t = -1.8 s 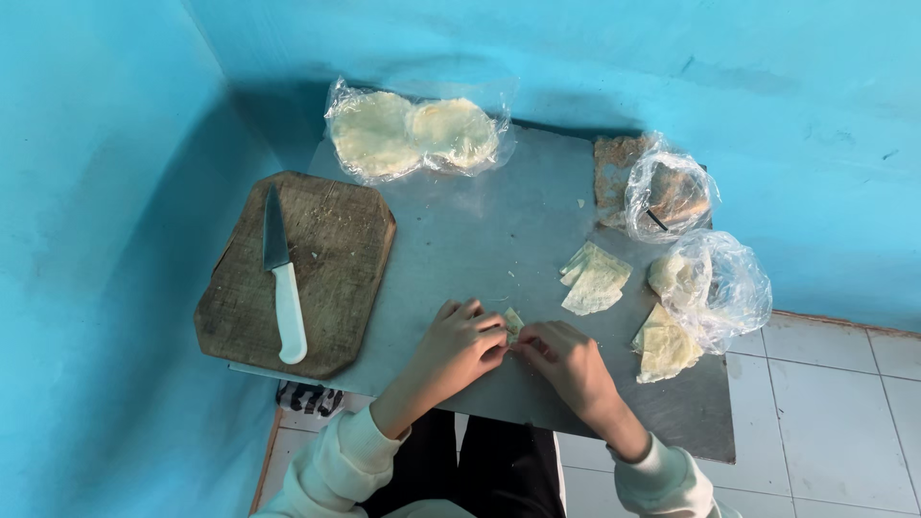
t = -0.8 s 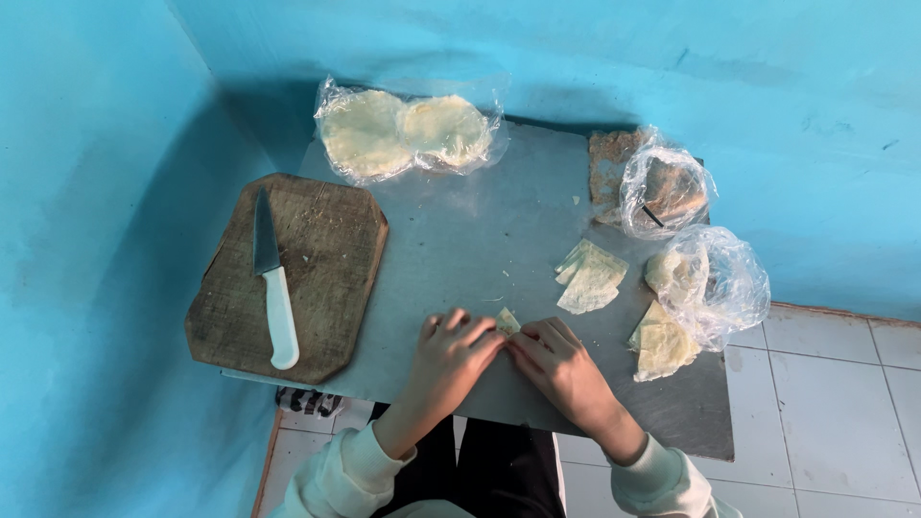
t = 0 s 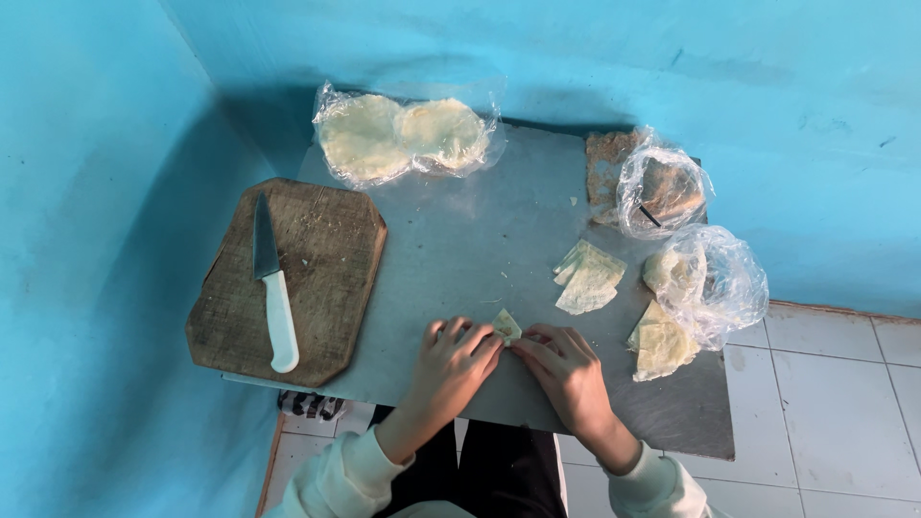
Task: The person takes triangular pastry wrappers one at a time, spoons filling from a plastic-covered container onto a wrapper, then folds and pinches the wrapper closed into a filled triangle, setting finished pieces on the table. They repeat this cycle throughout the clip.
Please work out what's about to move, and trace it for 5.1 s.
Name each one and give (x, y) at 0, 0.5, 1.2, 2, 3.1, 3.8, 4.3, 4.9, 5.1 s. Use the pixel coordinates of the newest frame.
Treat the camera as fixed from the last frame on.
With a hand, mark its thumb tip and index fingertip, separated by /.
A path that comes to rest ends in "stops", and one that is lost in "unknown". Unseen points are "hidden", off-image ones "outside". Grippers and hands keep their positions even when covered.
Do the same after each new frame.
left hand: (495, 351)/(494, 342) (493, 347)/(497, 339) (500, 344)/(499, 333) (499, 342)/(497, 327) (499, 339)/(497, 331) (505, 337)/(504, 328) (504, 333)/(502, 323) stops
right hand: (524, 358)/(521, 341) (523, 355)/(517, 337) (521, 348)/(515, 329) (519, 347)/(515, 331) (529, 353)/(517, 333) (524, 337)/(519, 323) stops

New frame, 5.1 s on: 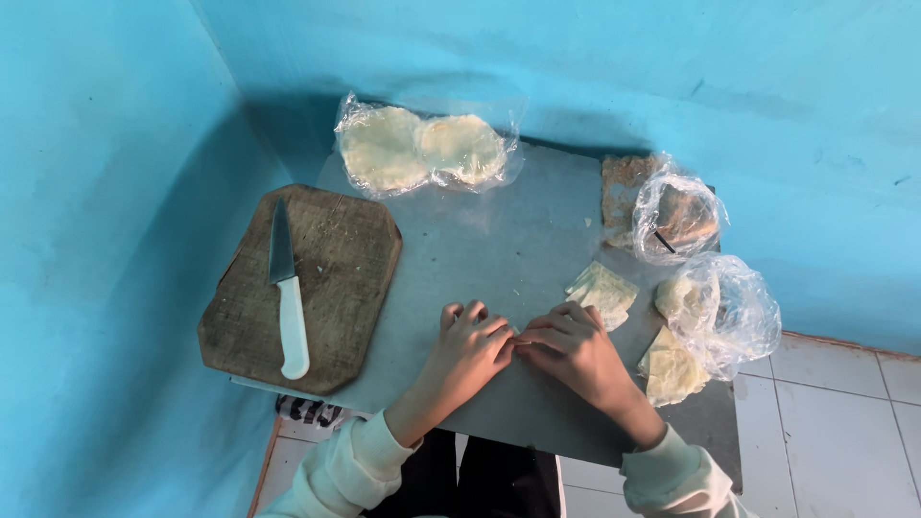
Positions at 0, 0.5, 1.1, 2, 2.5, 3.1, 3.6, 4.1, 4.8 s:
triangular pastry wrapper: (514, 334) (516, 335) (515, 333) (514, 327) (515, 327) (516, 320) (514, 312) (522, 310) hidden
left hand: (510, 344)/(507, 335) (507, 343)/(505, 333) (509, 337)/(504, 331) (505, 330)/(499, 328) (504, 333)/(508, 323) (504, 326)/(504, 315) (492, 313)/(494, 296) (487, 306)/(493, 293) (503, 330)/(510, 321)
right hand: (529, 357)/(524, 339) (527, 347)/(522, 331) (527, 347)/(523, 331) (531, 340)/(522, 324) (542, 346)/(527, 322) (535, 343)/(519, 309) (531, 329)/(523, 294) (537, 321)/(537, 302) (573, 447)/(559, 439)

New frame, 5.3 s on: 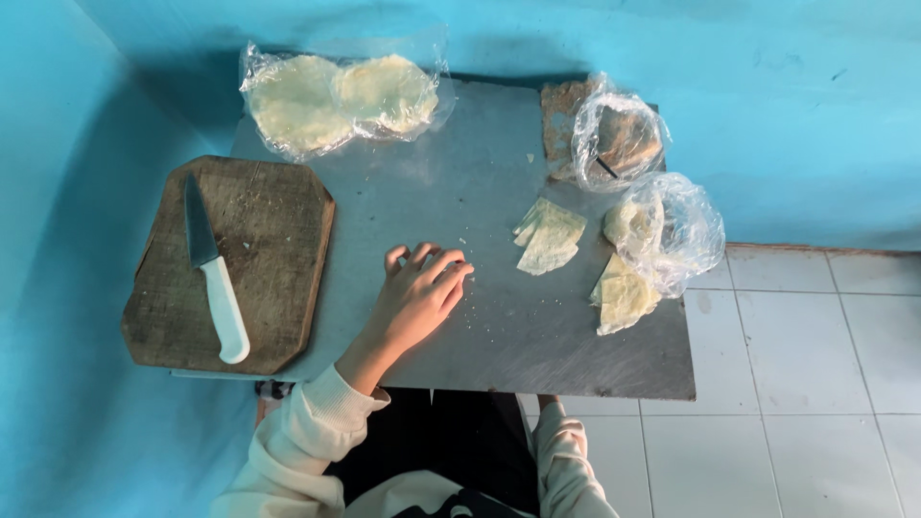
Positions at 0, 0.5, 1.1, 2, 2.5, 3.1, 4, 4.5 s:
triangular pastry wrapper: (547, 250) (547, 250) (547, 250) (499, 278) (492, 274) (478, 299) (470, 297) (469, 298)
left hand: (459, 280)/(465, 270) (468, 293)/(475, 284) (472, 290)/(479, 279) (495, 290)/(484, 283) (485, 284)/(475, 281) (471, 310)/(464, 284) (472, 313)/(469, 282) (467, 302)/(465, 268)
right hand: (537, 329)/(526, 323) (563, 426)/(556, 424) (561, 258)/(578, 240) (530, 276)/(536, 260) (531, 285)/(534, 264) (510, 312)/(515, 286) (509, 286)/(507, 274) (535, 309)/(526, 282)

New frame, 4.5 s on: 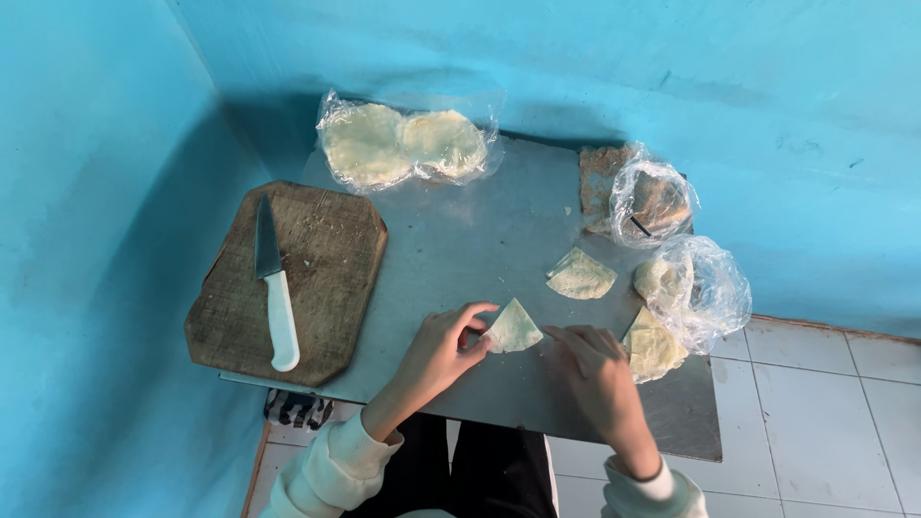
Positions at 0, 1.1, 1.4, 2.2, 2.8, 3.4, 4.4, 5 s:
triangular pastry wrapper: (512, 329) (528, 341) (522, 335) (547, 369) (542, 384) (499, 341) (503, 343) (507, 344)
left hand: (493, 341)/(494, 307) (513, 351)/(502, 334) (508, 342)/(496, 307) (515, 374)/(515, 341) (518, 393)/(510, 372) (487, 345)/(483, 336) (491, 342)/(484, 335) (494, 340)/(488, 334)
right hand: (558, 356)/(550, 328) (719, 338)/(721, 323) (710, 333)/(717, 331) (713, 343)/(720, 344) (722, 350)/(726, 348) (715, 349)/(717, 346) (694, 341)/(711, 325) (644, 336)/(666, 307)

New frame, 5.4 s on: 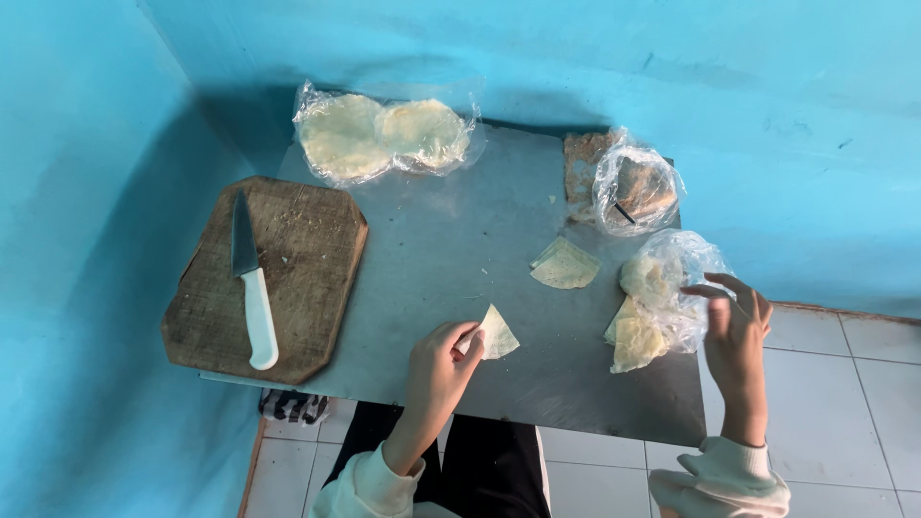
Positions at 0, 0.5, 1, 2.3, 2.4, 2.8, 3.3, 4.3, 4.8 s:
small black spoon: (625, 213) (625, 213) (625, 213) hidden hidden hidden hidden (632, 210) (636, 197)
left hand: (484, 333)/(476, 325) (485, 333)/(479, 325) (487, 333)/(481, 325) (488, 334)/(476, 311) (490, 337)/(476, 309) (491, 336)/(477, 307) (491, 338)/(477, 309) (496, 354)/(485, 335) (492, 348)/(485, 347)
right hand: (706, 301)/(687, 293) (652, 311)/(662, 301) (644, 298)/(656, 290) (531, 331)/(504, 310) (526, 333)/(499, 313) (544, 330)/(502, 311) (540, 334)/(506, 309) (626, 215)/(632, 203) (621, 163)/(621, 163)

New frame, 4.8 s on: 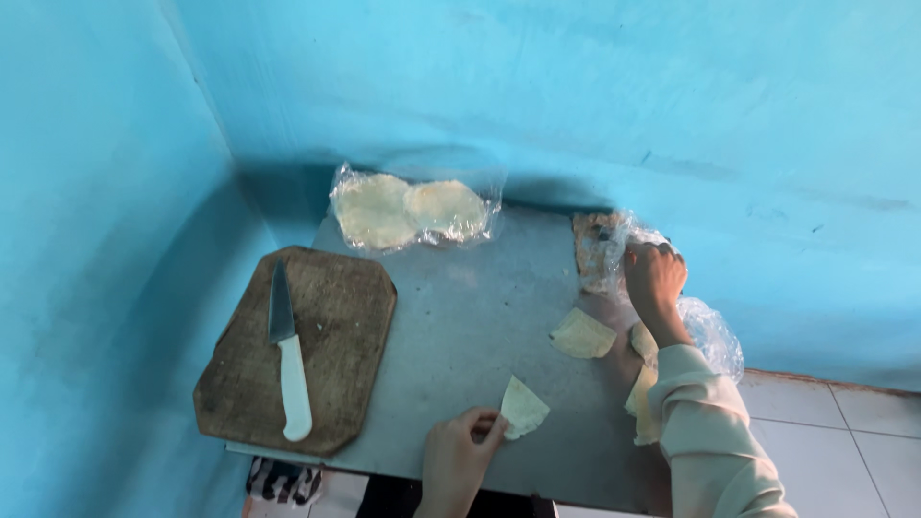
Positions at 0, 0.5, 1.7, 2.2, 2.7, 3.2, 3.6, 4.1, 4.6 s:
small black spoon: (637, 271) (640, 258) (673, 283) (551, 386) (547, 394) (538, 418) (526, 430) stops
left hand: (505, 418)/(497, 418) (507, 418)/(499, 415) (501, 414)/(492, 412) (493, 406)/(485, 407) (497, 401)/(491, 402) (503, 402)/(499, 402) stops
right hand: (622, 240)/(621, 239) (622, 250)/(619, 239) (692, 282)/(685, 279) (582, 388)/(572, 381) (575, 399)/(569, 387) (563, 444)/(562, 429) (539, 473)/(541, 450) (539, 473)/(541, 449) (545, 468)/(547, 445)

